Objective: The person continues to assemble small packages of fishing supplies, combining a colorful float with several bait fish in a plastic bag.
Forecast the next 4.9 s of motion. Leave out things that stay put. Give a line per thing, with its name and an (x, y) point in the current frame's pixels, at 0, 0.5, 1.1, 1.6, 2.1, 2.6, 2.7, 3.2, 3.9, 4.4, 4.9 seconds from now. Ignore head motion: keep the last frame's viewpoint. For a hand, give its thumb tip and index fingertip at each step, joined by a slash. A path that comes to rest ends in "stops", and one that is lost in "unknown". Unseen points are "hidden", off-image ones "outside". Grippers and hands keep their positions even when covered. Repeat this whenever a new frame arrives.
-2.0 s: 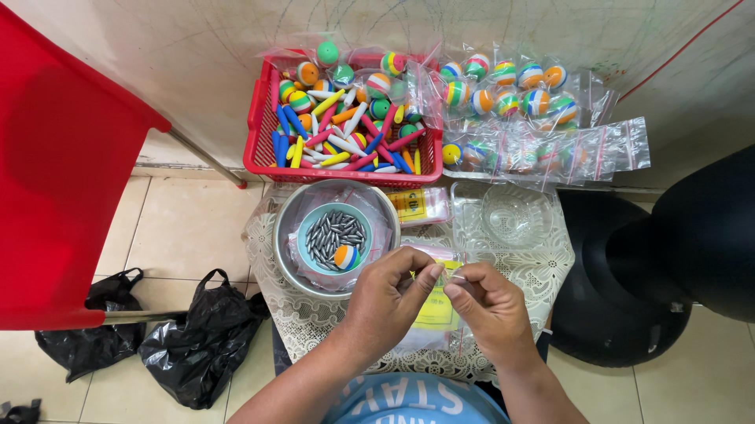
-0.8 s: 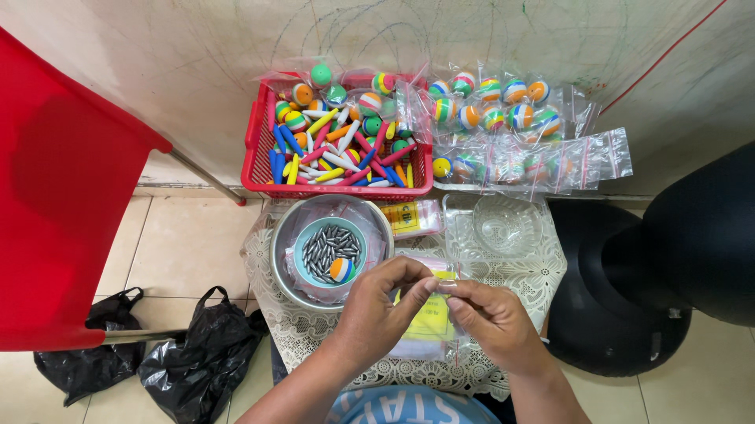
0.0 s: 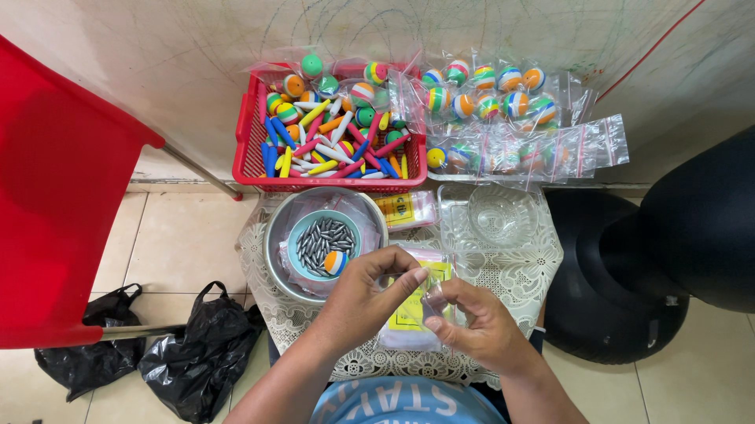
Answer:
small clear zip bag: (429, 297) (422, 296) (446, 308) (443, 305) (411, 288) (418, 295) (395, 287) (270, 264) (318, 249) (382, 263) (402, 244)
striped ball float: (336, 263) (336, 263) (336, 263) (336, 263) (336, 263) (336, 263) (336, 263) (333, 260) (386, 237) (383, 249) (381, 261)
left hand: (424, 271)/(416, 286) (417, 267)/(408, 280) (441, 300)/(433, 289) (428, 301)/(418, 295) (369, 244)/(358, 240) (430, 303)/(425, 267) (413, 294)/(396, 262) (302, 260)/(262, 236) (349, 254)/(303, 224) (397, 269)/(370, 237) (396, 275)/(379, 226)
right hand: (430, 321)/(426, 306) (435, 324)/(425, 330) (440, 313)/(424, 302) (436, 309)/(426, 296) (433, 309)/(430, 270) (429, 303)/(417, 295) (446, 295)/(428, 288) (312, 316)/(320, 269) (376, 258)/(397, 223) (367, 305)/(385, 259) (447, 254)/(423, 256)

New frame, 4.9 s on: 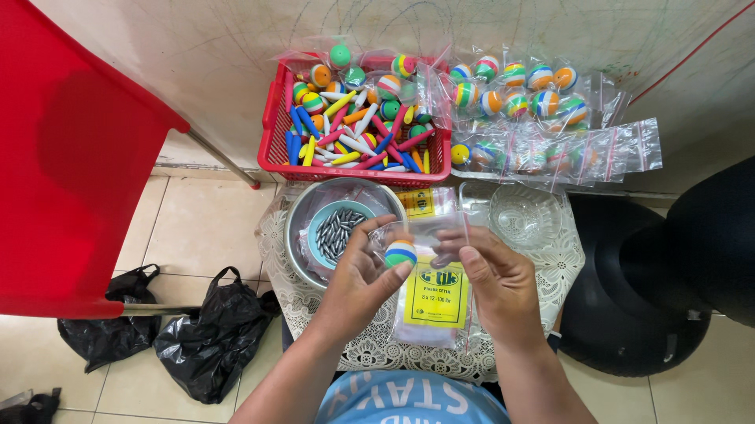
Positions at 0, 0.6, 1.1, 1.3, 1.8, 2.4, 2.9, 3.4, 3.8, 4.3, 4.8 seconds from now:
small clear zip bag: (422, 239) (429, 241) (422, 254) (424, 257) (433, 260) (431, 267) (435, 270) (435, 269) (433, 269) stops
striped ball float: (400, 256) (401, 254) (397, 274) (397, 274) (397, 273) (397, 273) (403, 275) (406, 273) (402, 275) hidden hidden
left hand: (415, 270)/(399, 221) (382, 236)/(397, 234) (408, 249)/(401, 219) (423, 252)/(422, 247) (430, 263)/(433, 257) (434, 266)/(430, 266) (437, 271)/(432, 271) (439, 270)/(434, 270) (437, 267)/(433, 273) (427, 254)/(428, 257) (418, 248)/(419, 250)
right hand: (467, 252)/(443, 253) (471, 253)/(449, 254) (441, 272)/(426, 261) (442, 267)/(425, 265) (440, 269)/(443, 252) (436, 277)/(432, 274) (436, 278)/(437, 277) (438, 274)/(439, 278) (438, 277)/(436, 279) (434, 286)/(434, 283) (432, 289)/(432, 287)

